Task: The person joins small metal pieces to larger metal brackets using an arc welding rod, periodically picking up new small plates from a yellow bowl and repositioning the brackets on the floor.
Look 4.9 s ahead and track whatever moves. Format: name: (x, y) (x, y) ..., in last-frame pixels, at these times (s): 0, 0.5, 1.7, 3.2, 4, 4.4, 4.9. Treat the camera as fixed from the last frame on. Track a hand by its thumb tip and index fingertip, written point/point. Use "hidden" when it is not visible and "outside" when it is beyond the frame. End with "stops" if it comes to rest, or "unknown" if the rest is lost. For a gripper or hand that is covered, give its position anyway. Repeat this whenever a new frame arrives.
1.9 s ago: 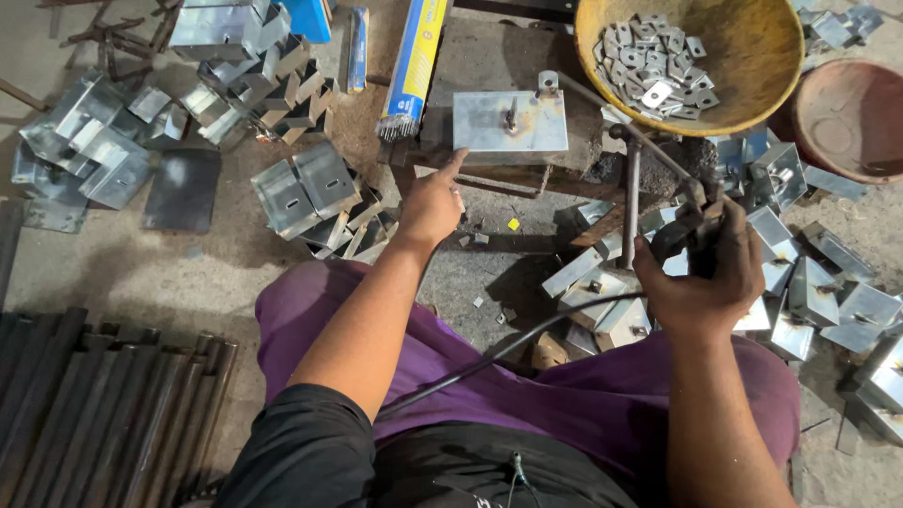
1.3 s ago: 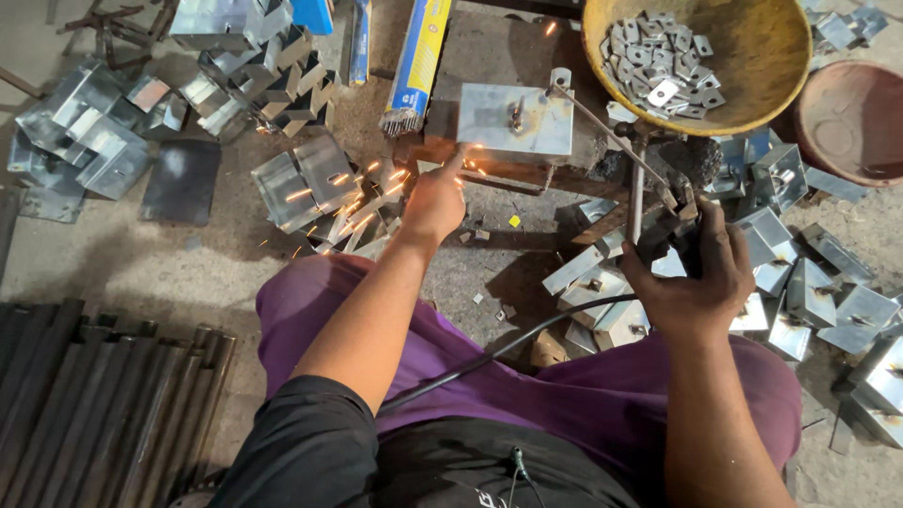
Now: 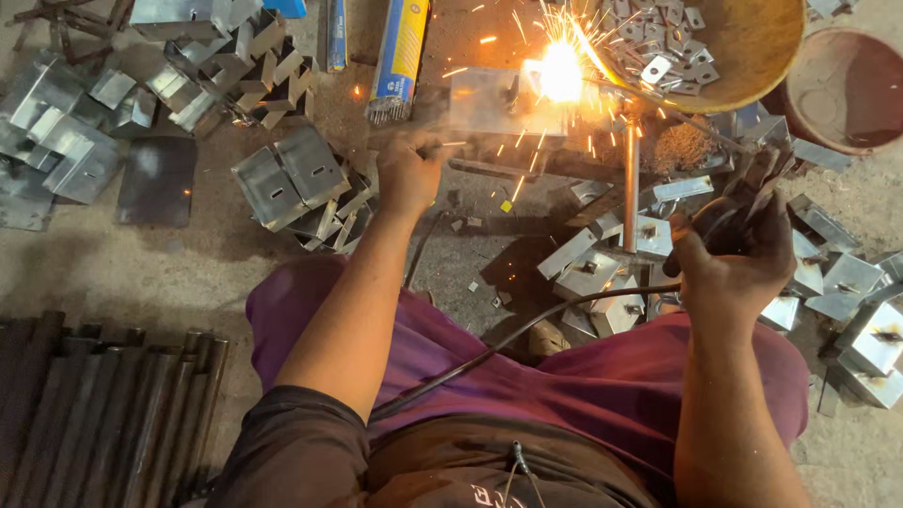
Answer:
welding electrode holder with rod: (731, 214) (759, 205) (751, 211) (693, 252) stops
small metal plate with hole: (449, 147) (453, 137) (441, 130) (463, 118) hidden hidden hidden
left hand: (450, 149)/(439, 144) (447, 140)/(445, 140) (443, 135)/(438, 139) (481, 132)/(476, 152) (476, 137)/(476, 150) (479, 128)/(477, 141) (479, 130)/(477, 135)
right hand: (680, 226)/(720, 204) (713, 206)/(758, 180) (704, 215)/(742, 196) (645, 273)/(700, 241) (651, 272)/(690, 251) (650, 265)/(691, 238) (655, 263)/(699, 232)

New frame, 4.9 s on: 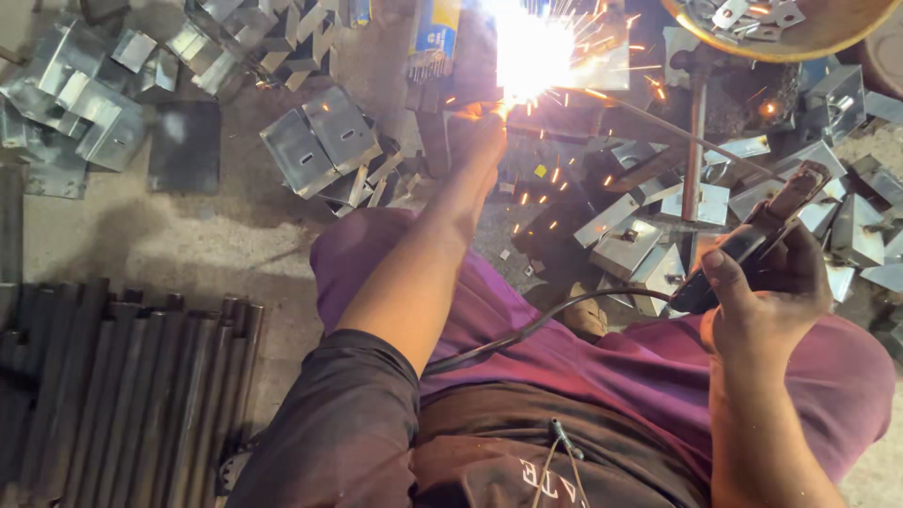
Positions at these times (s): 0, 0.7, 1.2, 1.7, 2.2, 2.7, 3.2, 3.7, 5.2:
welding electrode holder with rod: (755, 237) (758, 234) (792, 227) (486, 289) (458, 257) (450, 259) (438, 271) (452, 258) (453, 264)
left hand: (507, 102)/(504, 108) (506, 96)/(504, 104) (513, 86)/(513, 113) (595, 222)/(579, 222) (608, 213)/(593, 215) (609, 211)/(595, 214) (610, 202)/(598, 207) (614, 197)/(603, 203) (601, 199)/(599, 203)
right hand: (713, 252)/(760, 219) (715, 249)/(763, 212) (751, 274)/(766, 242) (491, 323)/(503, 270) (466, 285)/(459, 232) (458, 280)/(443, 242) (450, 296)/(444, 252) (467, 279)/(451, 250) (459, 285)/(456, 245)

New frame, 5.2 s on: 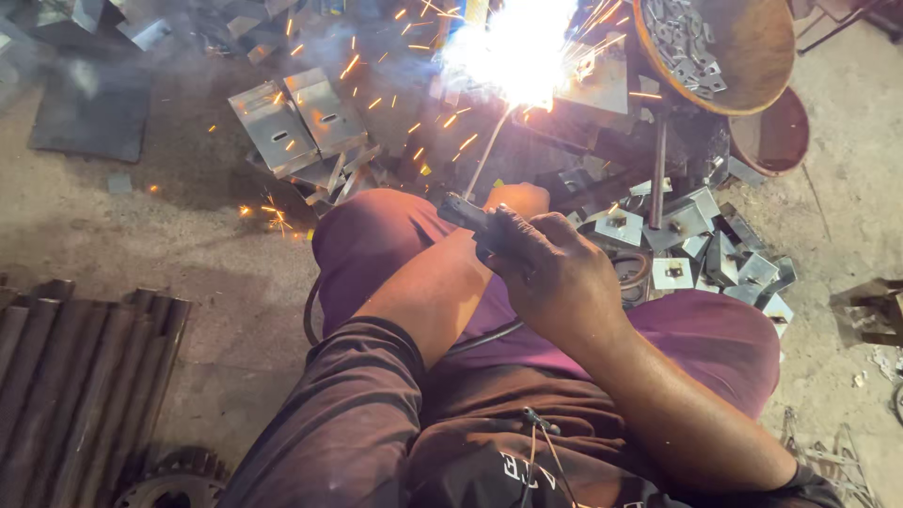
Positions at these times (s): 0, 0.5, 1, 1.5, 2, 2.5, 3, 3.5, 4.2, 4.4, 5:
welding electrode holder with rod: (490, 233) (792, 224) (713, 364) (630, 388) (620, 395) (618, 382) hidden hidden hidden hidden hidden
metal box bracket: (576, 75) (576, 75) (555, 91) (525, 91) (570, 294) outside (759, 134) stops
metal box bracket: (554, 279) (554, 279) (554, 279) (554, 279) (554, 279) (554, 279) (554, 279) (554, 279) (554, 279) (554, 279) (535, 275)
left hand: (535, 219)/(531, 223) (524, 235)/(516, 219) (519, 143)/(524, 149) (495, 97)/(494, 111) (568, 274)/(552, 267) outside (534, 119)/(523, 112) (527, 145)/(506, 139) (533, 163)/(510, 158) stops
right hand: (488, 255)/(495, 216) (797, 200)/(803, 173) (732, 358)/(721, 349) (633, 377)/(616, 380) (627, 391)/(612, 394) (631, 408)/(618, 416) (704, 395)/(696, 395) (685, 275)/(677, 270) (512, 327)/(519, 332) (493, 331)/(499, 333) (464, 300)/(469, 303)

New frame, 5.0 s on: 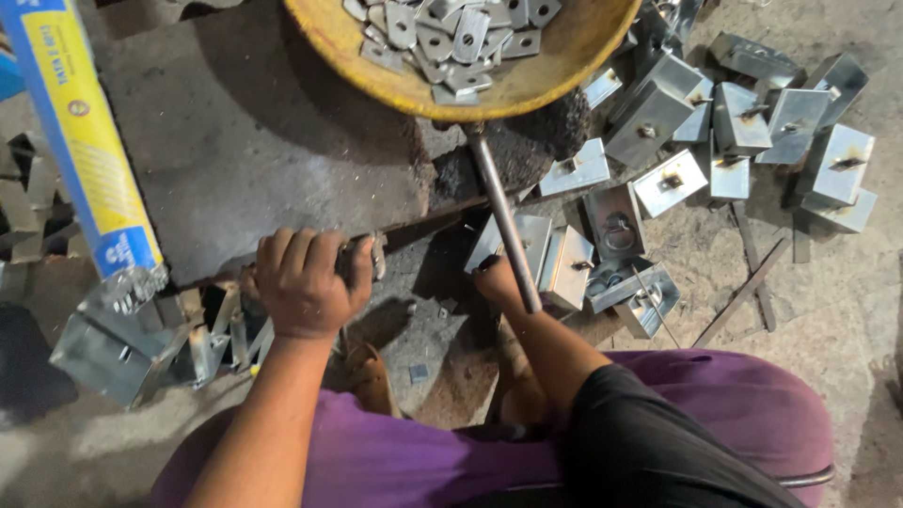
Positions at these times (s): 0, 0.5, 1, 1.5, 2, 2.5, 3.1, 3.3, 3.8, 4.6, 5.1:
metal box bracket: (511, 247) (513, 255) (486, 257) (475, 270) (351, 379) (290, 287) (304, 247) (298, 252) (311, 256) stops
left hand: (367, 236)/(339, 243) (377, 233)/(354, 240) (378, 233)/(352, 239) (380, 229)/(352, 244) (218, 199)/(255, 210) (306, 319)/(236, 211) (302, 290)/(225, 173) (305, 293)/(231, 172) (321, 269)/(223, 165) (306, 253)/(259, 188) (300, 254)/(256, 193)
right hand: (474, 275)/(482, 272) (468, 269)/(471, 271) (485, 255)/(487, 260) (462, 276)/(457, 265) (433, 292)/(397, 239) (379, 231)/(395, 165) (396, 190)/(408, 127) (466, 103)/(466, 78) (510, 27)/outside (470, 10)/outside (472, 26)/outside

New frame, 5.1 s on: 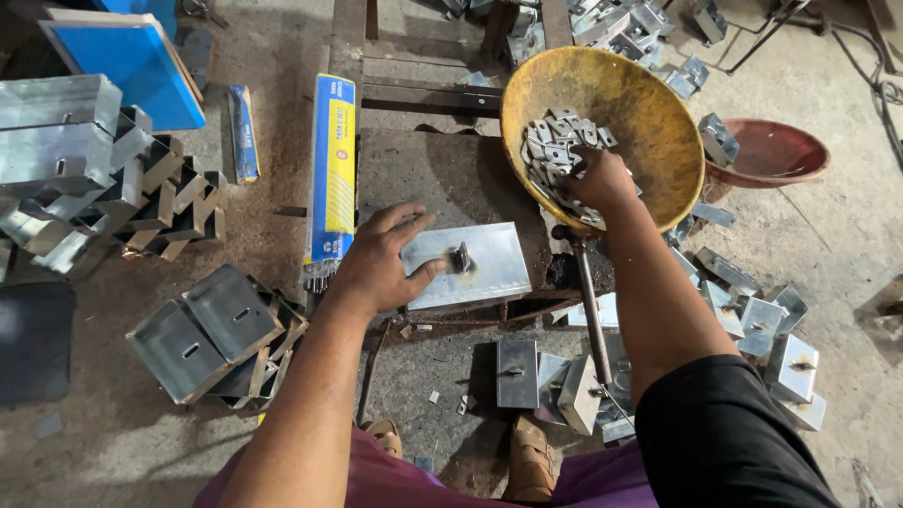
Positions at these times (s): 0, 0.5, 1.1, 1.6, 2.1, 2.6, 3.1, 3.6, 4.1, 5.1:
welding electrode holder with rod: hidden hidden hidden hidden hidden hidden (805, 381) (742, 318) (617, 389) (615, 389)
metal box bracket: (464, 267) (460, 265) (452, 238) stops
small metal plate with hole: hidden (592, 163) (512, 304) (526, 328) (538, 349) (549, 367) (458, 329) (405, 309) (391, 306) (394, 305)
left hand: (441, 268)/(431, 219) (445, 250)/(431, 215) (496, 265)/(501, 261) (524, 326)/(524, 306) (503, 322)/(489, 314) (486, 324)/(481, 322) (429, 301)/(425, 310) (393, 278)/(397, 277) (395, 273)/(399, 286) (398, 273)/(400, 289)
right hand: (563, 182)/(574, 148) (588, 159)/(592, 130) (534, 219)/(527, 193) (561, 260)/(543, 231) (695, 394)/(711, 377) (697, 396)/(665, 420) (847, 374)/(835, 364) (726, 358)/(722, 325) (571, 438)/(612, 386) (572, 434)/(604, 389)

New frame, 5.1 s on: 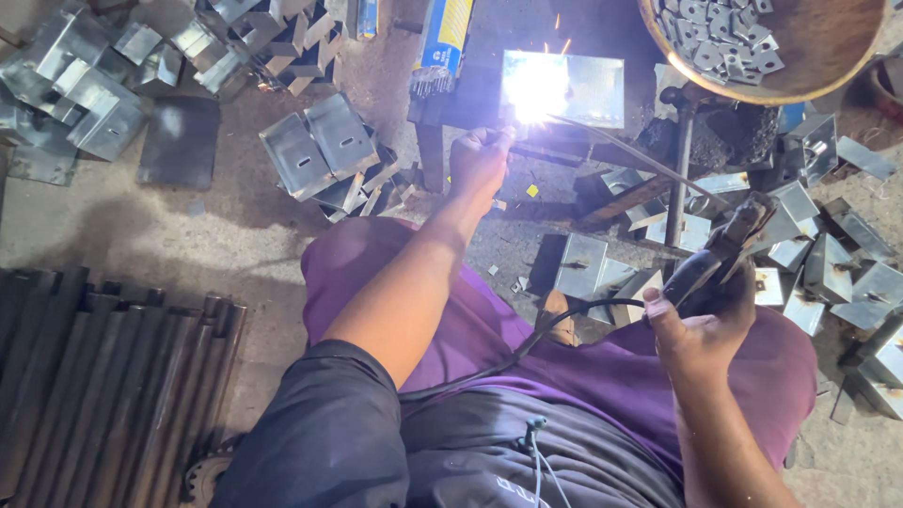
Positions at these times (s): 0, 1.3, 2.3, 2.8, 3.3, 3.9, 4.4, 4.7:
welding electrode holder with rod: (713, 261) (725, 260) (753, 248) (511, 285) (488, 276) (471, 275) (468, 266) (467, 257)
left hand: (512, 129)/(509, 146) (505, 135)/(501, 134) (513, 121)/(513, 142) (579, 212)/(570, 203) (584, 208)/(575, 189) (607, 208)/(582, 225) (613, 206)/(600, 212) (603, 227)/(601, 224)
right hand: (651, 291)/(699, 264) (680, 275)/(708, 246) (682, 270)/(736, 233) (519, 345)/(537, 282) (498, 337)/(488, 258) (493, 331)/(464, 254) (492, 325)/(461, 240) (484, 318)/(468, 255)

